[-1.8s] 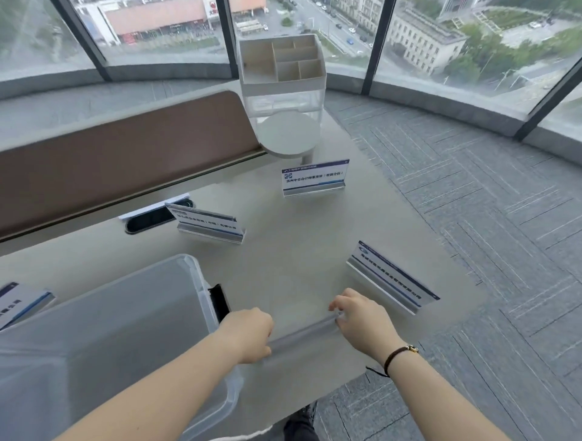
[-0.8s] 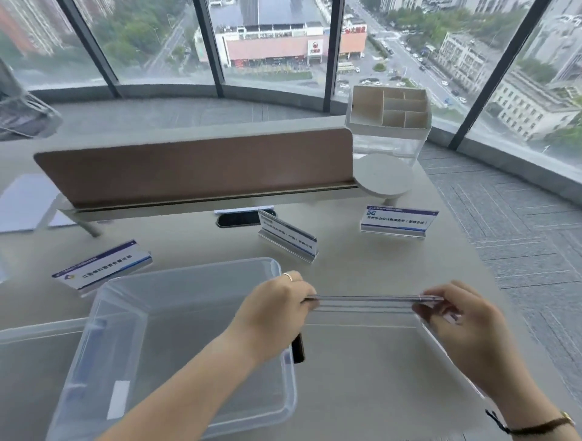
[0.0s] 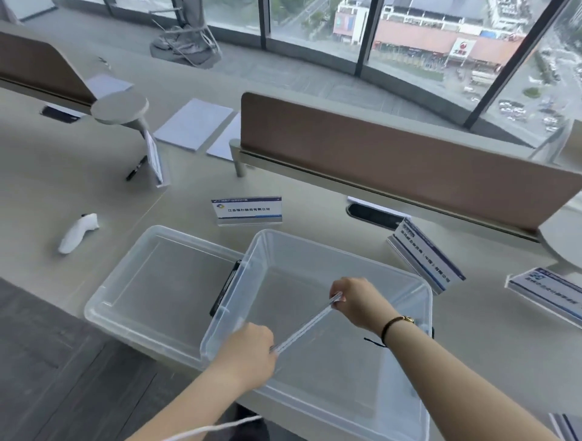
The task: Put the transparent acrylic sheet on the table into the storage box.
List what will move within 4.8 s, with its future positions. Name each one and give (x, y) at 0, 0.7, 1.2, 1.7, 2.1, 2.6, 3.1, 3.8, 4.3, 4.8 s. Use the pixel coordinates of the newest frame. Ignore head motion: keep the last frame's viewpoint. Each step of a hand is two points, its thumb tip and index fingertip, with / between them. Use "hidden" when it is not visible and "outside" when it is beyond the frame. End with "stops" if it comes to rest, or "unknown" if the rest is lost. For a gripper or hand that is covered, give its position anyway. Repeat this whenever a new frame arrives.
acrylic nameplate stand: (307, 327) (296, 325) (263, 309) (252, 301) stops
acrylic nameplate stand: (156, 159) (156, 159) (156, 159) (156, 159) (156, 159) (156, 159) (156, 159) (143, 151) (167, 163) (172, 162)
left hand: (271, 348)/(260, 359) (253, 301)/(257, 293) (236, 282)/(241, 259) (236, 281)/(240, 259) (227, 279)/(232, 264) (165, 239)/(171, 245) (113, 167)/(119, 172) (118, 132)/(127, 129) (128, 135)/(141, 140) (141, 138)/(139, 142)
right hand: (335, 303)/(331, 302) (293, 328)/(306, 315) (261, 312)/(274, 296) (250, 303)/(262, 288) (252, 298)/(261, 292) (239, 250)/(238, 255) (154, 194)/(161, 195) (140, 153)/(151, 157) (176, 156)/(175, 156) (182, 154)/(180, 156)

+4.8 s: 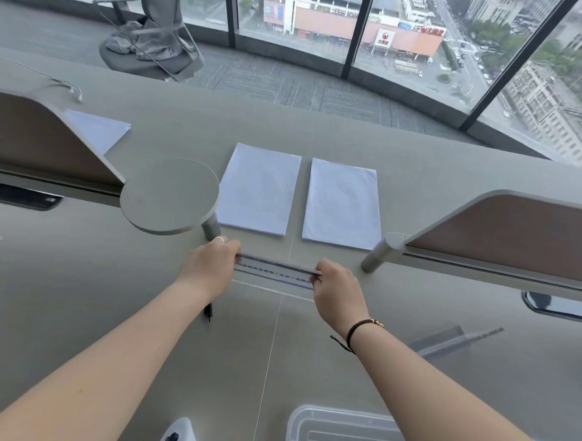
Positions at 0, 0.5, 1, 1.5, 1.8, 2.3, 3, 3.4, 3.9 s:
acrylic nameplate stand: (276, 275) (398, 332) outside outside outside outside outside outside outside
left hand: (232, 253)/(230, 260) (355, 309)/(344, 305) outside outside outside outside outside outside outside
right hand: (320, 277)/(325, 284) (488, 358)/(494, 360) outside outside outside outside outside outside outside

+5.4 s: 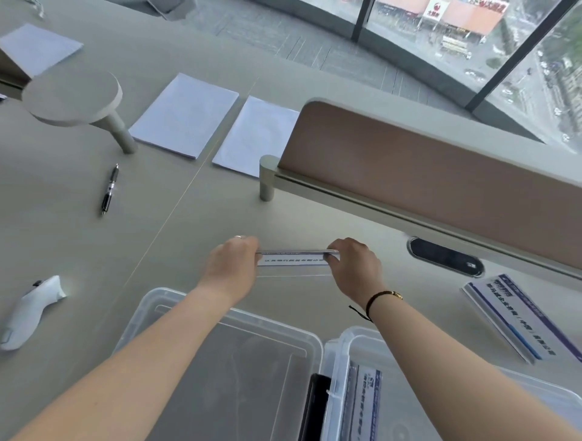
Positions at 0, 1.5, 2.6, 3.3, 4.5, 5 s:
acrylic nameplate stand: (293, 261) outside (382, 423) (382, 424) (386, 403) (386, 403)
left hand: (255, 252)/(252, 256) outside outside outside outside outside
right hand: (330, 252)/(330, 251) outside/(492, 439) (408, 405)/(400, 390) (409, 405)/(400, 390) outside outside

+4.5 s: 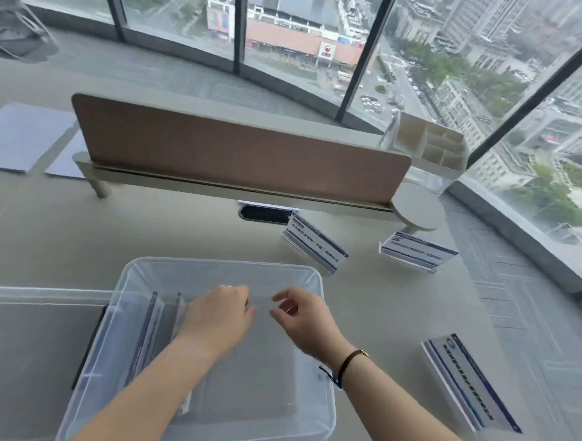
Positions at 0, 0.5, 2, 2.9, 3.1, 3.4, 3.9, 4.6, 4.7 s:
acrylic nameplate stand: (470, 382) (470, 382) (474, 370) (310, 309) (264, 323) (243, 350) (222, 344) (212, 348) (211, 349)
left hand: (258, 301)/(245, 303) (426, 320)/(418, 310) (439, 344)/(441, 352) (268, 330)/(254, 337) (225, 348)/(215, 356) (218, 389)/(207, 411) (216, 392)/(215, 406) (207, 389)/(200, 403) (207, 389)/(199, 403)
right hand: (272, 309)/(272, 302) (451, 354)/(454, 348) (510, 382)/(516, 382) (331, 305)/(347, 288) (284, 314)/(297, 296) (256, 321)/(258, 306) (237, 318)/(228, 310) (222, 325)/(211, 308) (220, 325)/(211, 308)

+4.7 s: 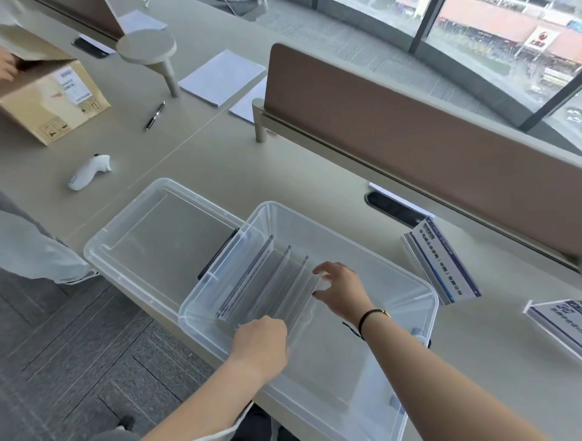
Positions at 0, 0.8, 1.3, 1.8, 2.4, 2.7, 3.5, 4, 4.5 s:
acrylic nameplate stand: (303, 309) (303, 309) (311, 297) stops
acrylic nameplate stand: (441, 260) (441, 260) (441, 260) (441, 260) (441, 260) (441, 260) (452, 267) (477, 264) (483, 260)
left hand: (286, 340)/(276, 347) (295, 332)/(272, 340) (285, 297)/(271, 317) (339, 303)/(329, 314) (416, 260)/(411, 268) (436, 233)/(436, 229) (429, 241)/(431, 244) (460, 239)/(447, 243) (445, 243)/(421, 245)
right hand: (315, 293)/(313, 273) (322, 287)/(315, 271) (316, 291)/(315, 263) (361, 320)/(370, 299) (452, 338)/(451, 336) (495, 310)/(504, 302) (494, 279)/(490, 275) (516, 278)/(518, 276) (507, 262)/(539, 258)

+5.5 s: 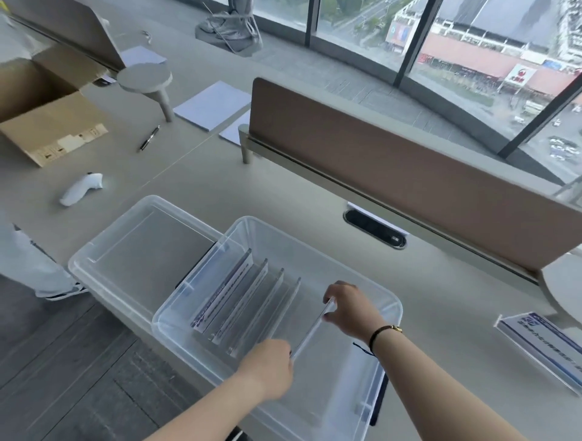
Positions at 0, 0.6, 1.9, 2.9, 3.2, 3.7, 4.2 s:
acrylic nameplate stand: (311, 333) (305, 329) (301, 325) (309, 318) stops
left hand: (286, 358)/(280, 369) (285, 363)/(265, 367) (286, 353)/(274, 364) (424, 398)/(413, 400) (521, 409)/(514, 409) outside (551, 336)/(545, 319)
right hand: (323, 315)/(324, 304) (317, 309)/(326, 285) (306, 311)/(323, 284) (471, 437)/(473, 433) outside outside outside

